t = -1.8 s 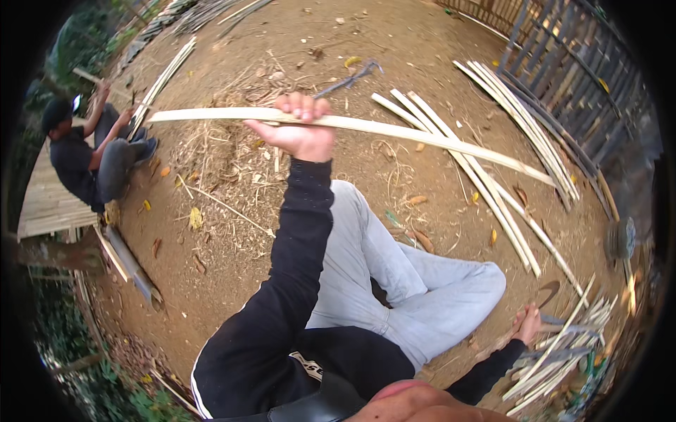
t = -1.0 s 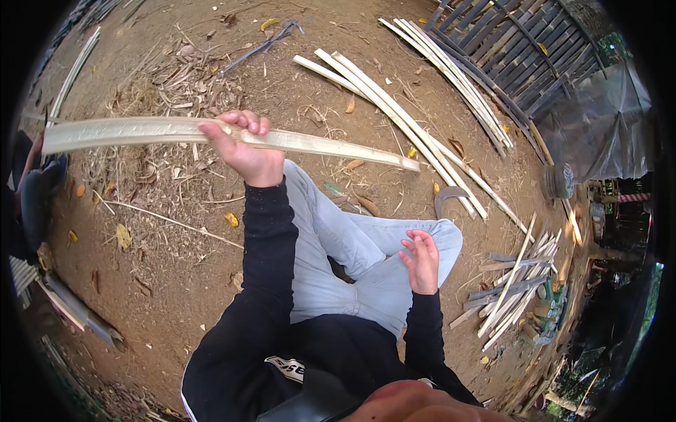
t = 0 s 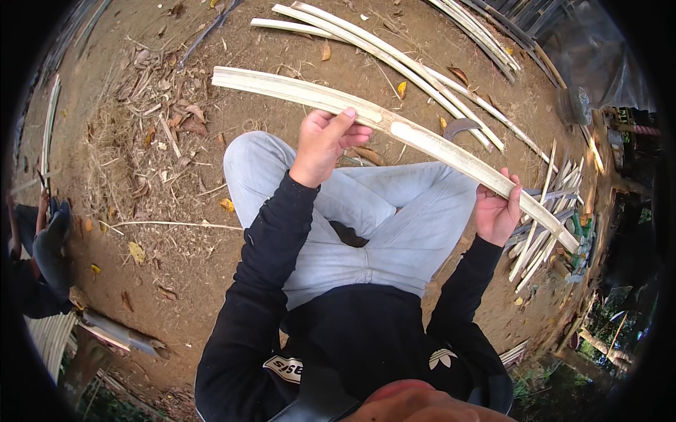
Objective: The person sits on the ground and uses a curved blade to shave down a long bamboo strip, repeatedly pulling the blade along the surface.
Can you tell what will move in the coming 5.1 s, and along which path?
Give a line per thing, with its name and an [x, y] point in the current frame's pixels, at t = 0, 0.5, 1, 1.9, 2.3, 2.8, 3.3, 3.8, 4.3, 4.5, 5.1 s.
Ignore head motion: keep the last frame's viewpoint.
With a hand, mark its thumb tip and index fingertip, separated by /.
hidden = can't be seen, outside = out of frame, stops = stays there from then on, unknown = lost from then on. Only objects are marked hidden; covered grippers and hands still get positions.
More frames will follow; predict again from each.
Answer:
long split bamboo strip: [407, 132] [402, 132] [410, 135] [400, 147] [409, 152] [406, 139] [394, 154] [445, 158] [449, 169] [450, 170] [451, 158]
left hand: [350, 109]/[358, 112] [355, 119]/[362, 112] [277, 92]/[269, 81] [267, 115]/[262, 76] [257, 103]/[258, 100] [276, 92]/[262, 93] [238, 102]/[248, 106] [249, 101]/[252, 95] [247, 97]/[251, 101] [256, 98]/[252, 97] [256, 97]/[259, 92]
right hand: [519, 190]/[516, 178] [514, 190]/[512, 178] [524, 193]/[516, 184] [528, 199]/[519, 189] [517, 186]/[507, 187] [517, 182]/[512, 174] [504, 184]/[502, 176] [499, 188]/[505, 170] [504, 191]/[507, 177] [491, 184]/[500, 173] [503, 186]/[499, 178]

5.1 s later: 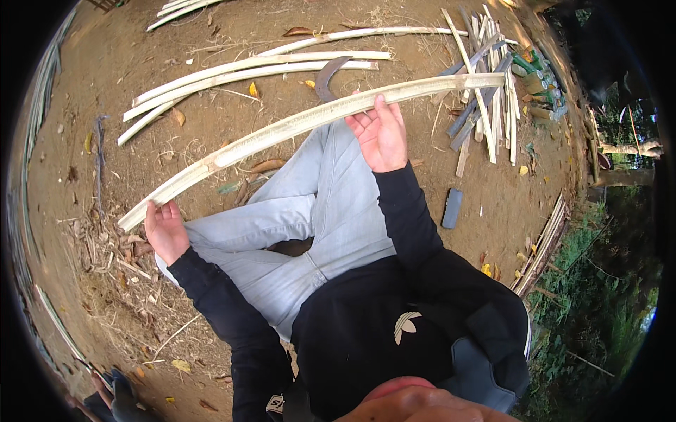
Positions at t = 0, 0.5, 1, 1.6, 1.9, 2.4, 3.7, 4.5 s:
long split bamboo strip: [312, 118] outside hidden [128, 178] [34, 181] [78, 196] [186, 163] [159, 184]
curved sickle with wooden handle: [322, 82] [322, 82] [322, 82] [322, 82] [322, 80] [407, 3] [192, 217] [203, 194]
left hand: [148, 205]/[150, 199] [183, 178]/[178, 173] [106, 190]/[95, 154] unknown
right hand: [382, 97]/[374, 93] outside [105, 125]/[109, 122] [366, 124]/[376, 117] [352, 117]/[358, 113] [378, 35]/[380, 9] [252, 224]/[236, 229] [256, 212]/[235, 217]

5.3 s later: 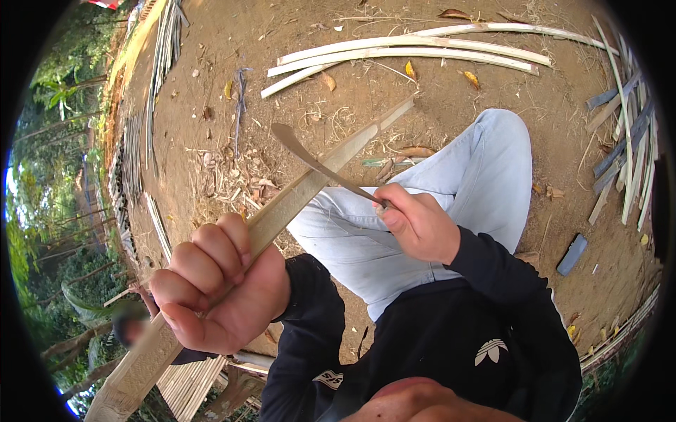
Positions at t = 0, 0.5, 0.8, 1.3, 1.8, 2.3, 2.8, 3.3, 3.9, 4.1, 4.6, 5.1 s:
long split bamboo strip: [269, 219] [272, 212] [263, 217] [259, 218] [254, 215] [258, 212] [259, 225] [260, 217] [260, 206] [260, 205] [271, 195] [270, 167]
curved sickle with wooden handle: [346, 184] [345, 181] [326, 210] [329, 209] [334, 186] [353, 162] [361, 158] [372, 156] [364, 160] [379, 140] [385, 139] [372, 148]
left hand: [160, 324]/[202, 307] [153, 304]/[200, 303] [153, 303]/[195, 299] [154, 302]/[197, 301] [147, 287]/[189, 292] [154, 287]/[196, 292] [166, 303]/[208, 305] [151, 291]/[199, 297] [139, 286]/[189, 290] [132, 283]/[186, 291] [131, 278]/[181, 291] [111, 225]/[146, 243]
right hand: [380, 218]/[378, 201] [381, 211]/[377, 198] [370, 240]/[369, 215] [371, 241]/[373, 213] [374, 216]/[375, 197] [381, 189]/[384, 174] [388, 186]/[393, 175] [394, 185]/[398, 176] [392, 192]/[395, 181] [395, 171]/[399, 163] [395, 167]/[399, 161] [386, 180]/[393, 168]

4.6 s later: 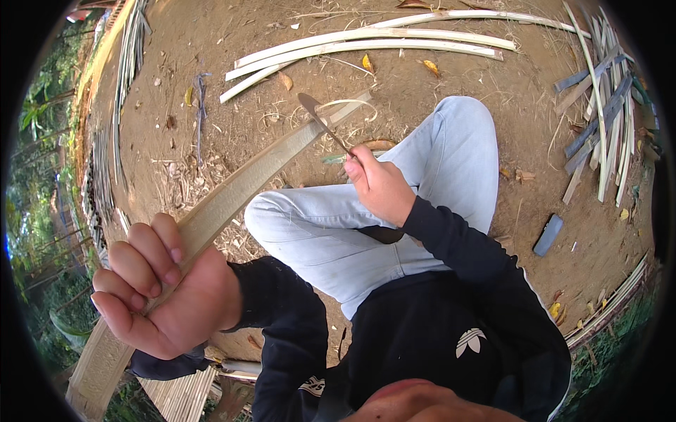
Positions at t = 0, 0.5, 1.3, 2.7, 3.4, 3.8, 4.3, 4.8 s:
long split bamboo strip: [213, 212] [216, 181] [212, 185] [227, 201] [219, 197] [207, 163] [208, 156] [199, 154]
curved sickle with wooden handle: [336, 138] [324, 149] [333, 143] [317, 146] [308, 151] [312, 133] [294, 157] [314, 124]
left hand: [97, 306]/[143, 313] [77, 256]/[109, 270] [76, 257]/[112, 271] [121, 282]/[153, 297] [116, 266]/[144, 283] [103, 212]/[120, 229] [99, 205]/[116, 223] [94, 188]/[110, 208]
right hand: [348, 166]/[353, 159] [341, 180]/[349, 167] [346, 177]/[353, 167] [332, 177]/[337, 170] [333, 178]/[340, 169] [327, 165]/[336, 155] [328, 181]/[337, 168] [319, 149]/[327, 144]

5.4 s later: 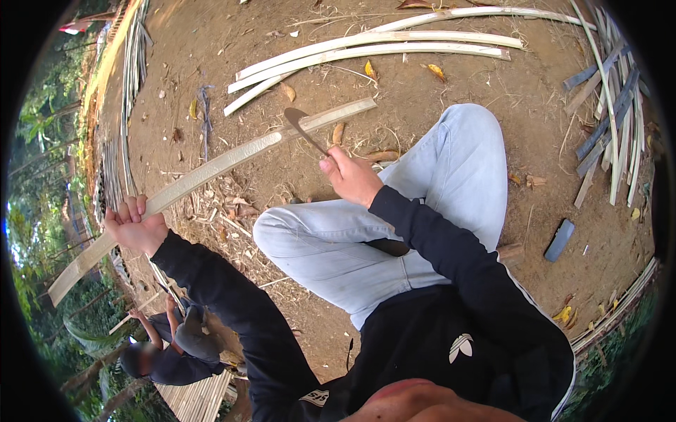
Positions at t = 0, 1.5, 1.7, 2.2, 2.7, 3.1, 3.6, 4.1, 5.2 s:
long split bamboo strip: [206, 172] [205, 163] [213, 164] [217, 161] [210, 150] [189, 149] [185, 138] [180, 118] [192, 273]
curved sickle with wooden handle: [313, 141] [301, 151] [286, 172] [294, 156] [302, 153] [312, 142] [337, 156] [340, 140] [276, 213]
left hand: [105, 207]/[118, 221] [106, 203]/[115, 217] [114, 202]/[123, 213] [114, 202]/[125, 214] [106, 184]/[114, 195] [70, 171]/[80, 186] unknown
right hand: [323, 162]/[331, 158] [324, 182]/[333, 172] [320, 191]/[328, 178] [316, 191]/[325, 178] [322, 185]/[334, 176] [329, 171]/[338, 164] [334, 171]/[343, 166] [344, 159]/[343, 157] [311, 244]/[310, 230]

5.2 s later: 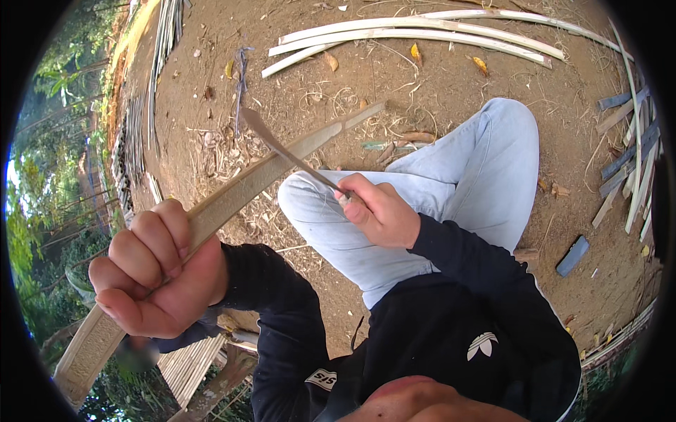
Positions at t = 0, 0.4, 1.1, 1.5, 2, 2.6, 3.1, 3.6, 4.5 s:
long split bamboo strip: [222, 206] [223, 204] [236, 216] [214, 205] [126, 231] [99, 241] [135, 335] [197, 316] [232, 274]
curved sickle with wooden handle: [312, 171] [333, 164] [328, 162] [354, 141] [378, 132] [504, 85] [347, 162] [296, 267] [299, 200]
left hand: [102, 299]/[143, 298] [103, 306]/[139, 298] [126, 329]/[156, 312] [103, 295]/[138, 287] [92, 232]/[122, 236] [62, 248]/[58, 228] [135, 395]/[111, 383] outside/[192, 402] outside/[206, 400]
right hand: [344, 206]/[342, 194] [346, 193]/[347, 184] [360, 185]/[362, 179] [366, 163]/[371, 165] [384, 154]/[383, 153] [479, 141]/[478, 129] [369, 221]/[373, 199] [337, 292]/[347, 257] [335, 233]/[352, 218]

